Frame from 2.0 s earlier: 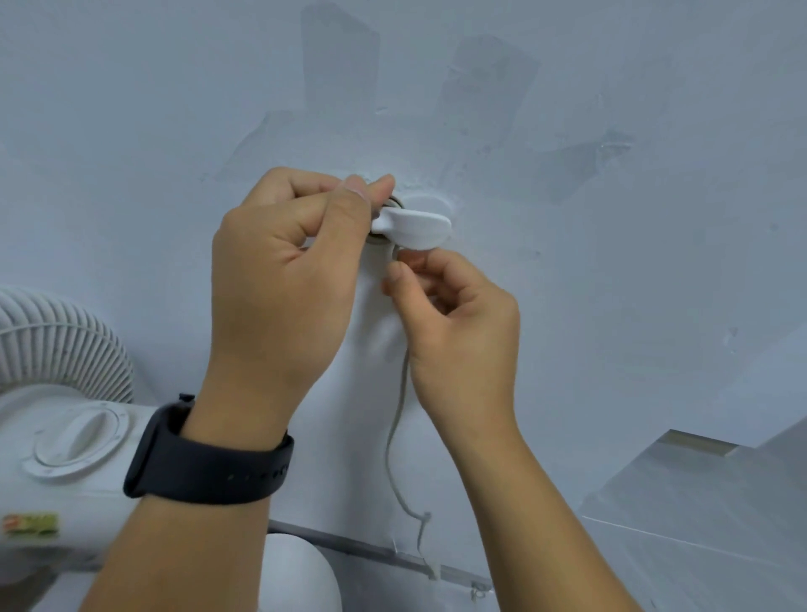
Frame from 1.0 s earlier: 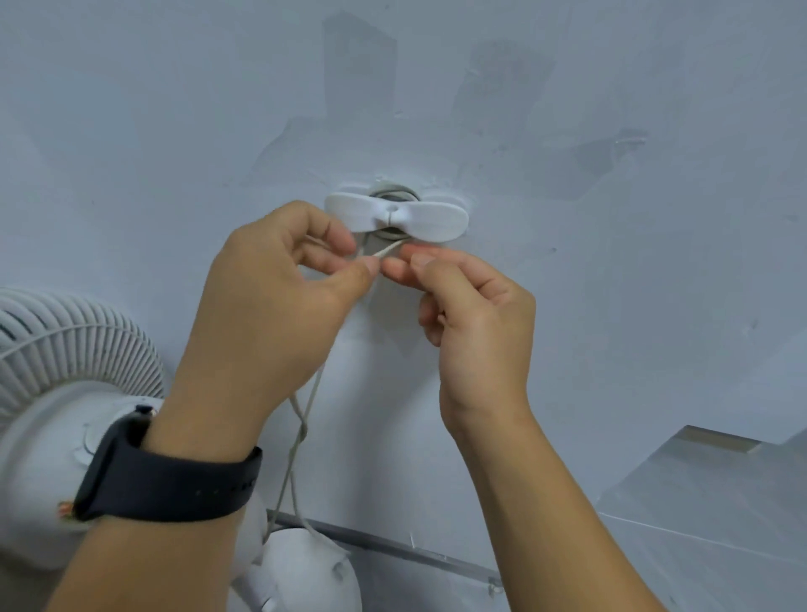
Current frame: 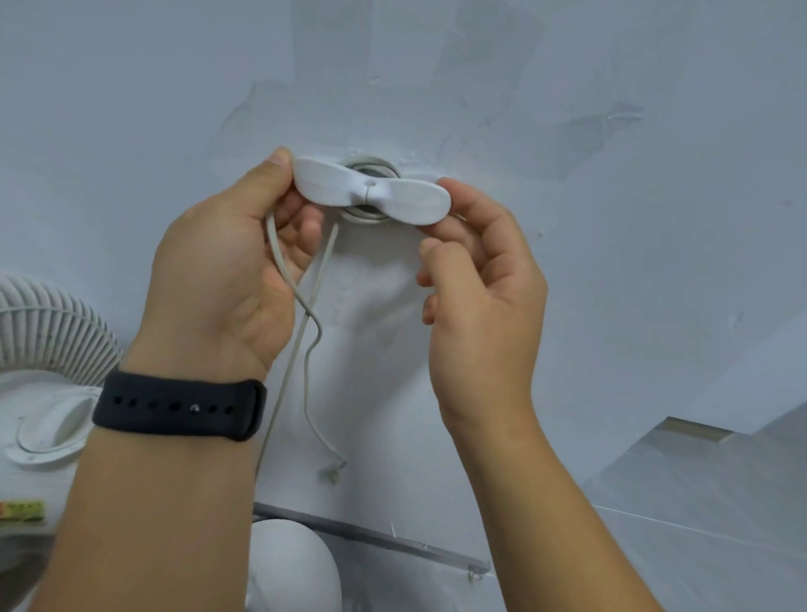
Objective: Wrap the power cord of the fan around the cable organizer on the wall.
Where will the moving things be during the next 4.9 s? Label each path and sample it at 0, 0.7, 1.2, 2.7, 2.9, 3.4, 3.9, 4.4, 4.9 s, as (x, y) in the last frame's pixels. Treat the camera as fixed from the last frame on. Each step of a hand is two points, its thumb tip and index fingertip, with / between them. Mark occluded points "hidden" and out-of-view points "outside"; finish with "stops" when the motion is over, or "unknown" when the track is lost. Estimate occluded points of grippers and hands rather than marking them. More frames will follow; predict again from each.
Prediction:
white fan power cord: (280, 259) (380, 175) (390, 232) (376, 265) (374, 260) (360, 221) (320, 228) (271, 267) (353, 219)
left hand: (287, 158)/(297, 166) (359, 98)/(344, 172) (370, 143)/(377, 157) (351, 228)/(322, 210) (371, 252)/(318, 212) (341, 213)/(330, 250) (322, 197)/(309, 246) (291, 186)/(290, 201) (298, 132)/(293, 189)
right hand: (426, 251)/(430, 192) (397, 241)/(431, 186) (381, 241)/(376, 254) (422, 278)/(382, 243) (418, 281)/(378, 246) (410, 265)/(379, 235) (405, 269)/(389, 234) (409, 271)/(375, 253) (396, 276)/(375, 233)

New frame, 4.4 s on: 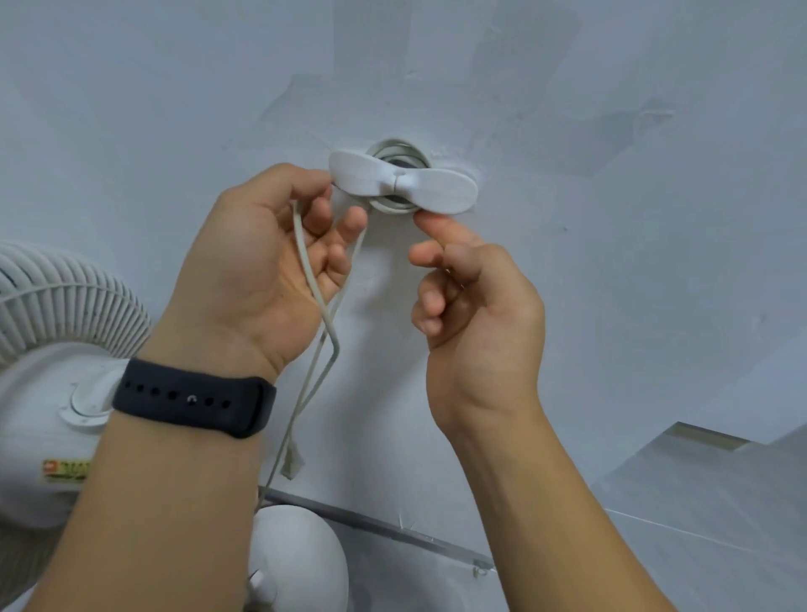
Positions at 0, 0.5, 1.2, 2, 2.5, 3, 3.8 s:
white fan power cord: (304, 252) (383, 209) (369, 150) (452, 191) (481, 184) (403, 224) (371, 233)
left hand: (325, 175)/(325, 189) (335, 123)/(328, 178) (338, 141)/(337, 153) (413, 143)/(450, 135) (395, 126)/(384, 115) (385, 141)/(388, 138) (337, 223)/(330, 201)
right hand: (437, 259)/(407, 240) (425, 264)/(403, 223) (417, 262)/(399, 240) (459, 211)/(439, 253) (502, 214)/(497, 233) (398, 252)/(393, 269) (397, 270)/(362, 262)

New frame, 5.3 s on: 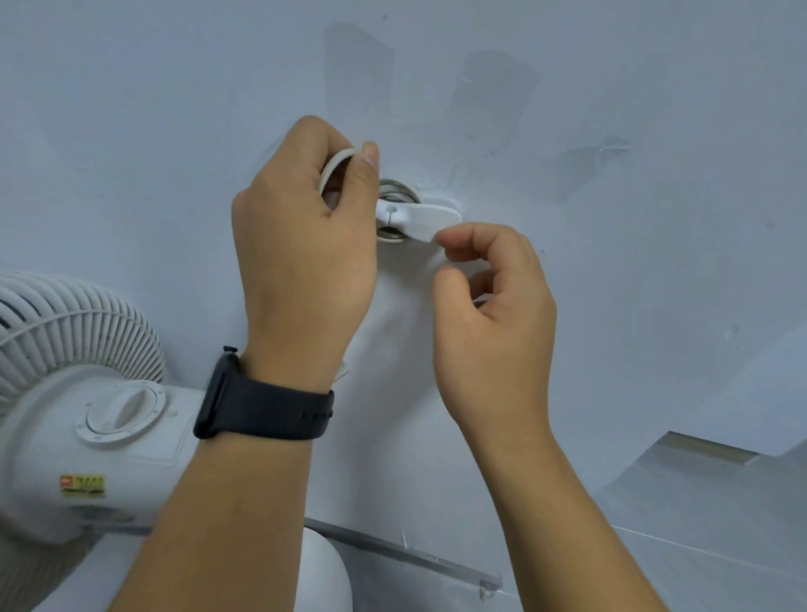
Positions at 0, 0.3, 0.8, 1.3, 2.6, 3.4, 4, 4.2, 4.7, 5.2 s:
white fan power cord: (378, 183) (369, 173) (407, 310) (427, 191) (394, 244) (374, 245) (383, 197) (399, 193) (380, 182) (367, 178)
left hand: (359, 141)/(347, 184) (397, 134)/(376, 187) (418, 174)/(410, 206) (377, 196)/(371, 175) (336, 265)/(330, 237) (319, 255)/(309, 280) (318, 173)/(325, 163) (382, 135)/(380, 137) (324, 79)/(348, 85) (396, 165)/(409, 133)
right hand: (448, 276)/(435, 237) (421, 266)/(418, 231) (437, 253)/(402, 248) (499, 208)/(495, 226) (410, 271)/(423, 313) (415, 273)/(402, 240) (407, 275)/(405, 235) (410, 275)/(408, 234) (382, 290)/(379, 240) (427, 264)/(431, 200)

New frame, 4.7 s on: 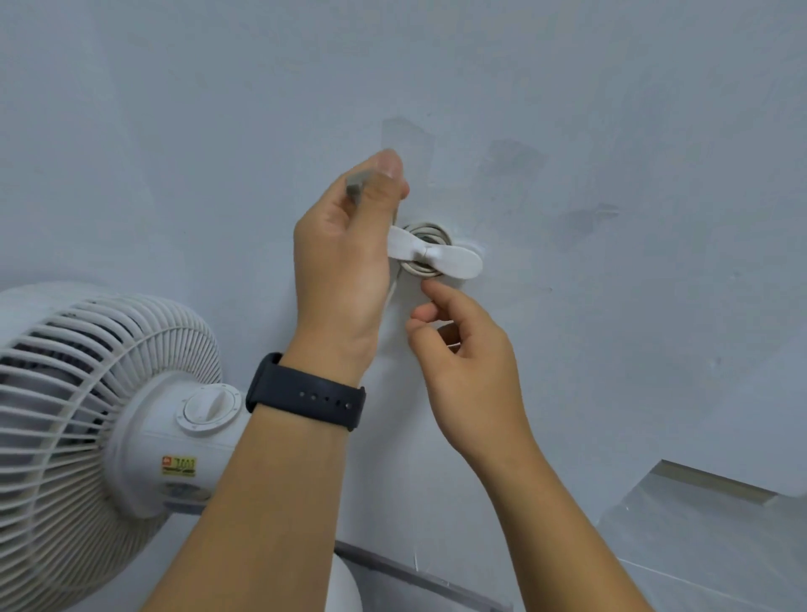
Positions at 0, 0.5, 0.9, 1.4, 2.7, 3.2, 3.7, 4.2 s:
white fan power cord: (422, 235) (413, 231) (438, 250) (431, 251) (419, 244) (422, 247) stops
left hand: (387, 163)/(403, 165) (436, 223)/(446, 199) (442, 270)/(436, 257) (410, 275)/(426, 253) (400, 265)/(403, 261) (398, 268)/(404, 265) (409, 264)/(403, 251) (414, 246)/(405, 247)
right hand: (418, 318)/(416, 276) (455, 298)/(460, 248) (459, 309)/(446, 262) (443, 278)/(447, 271) (414, 306)/(416, 269) (418, 303)/(417, 277) (422, 306)/(414, 288) (423, 296)/(427, 271)

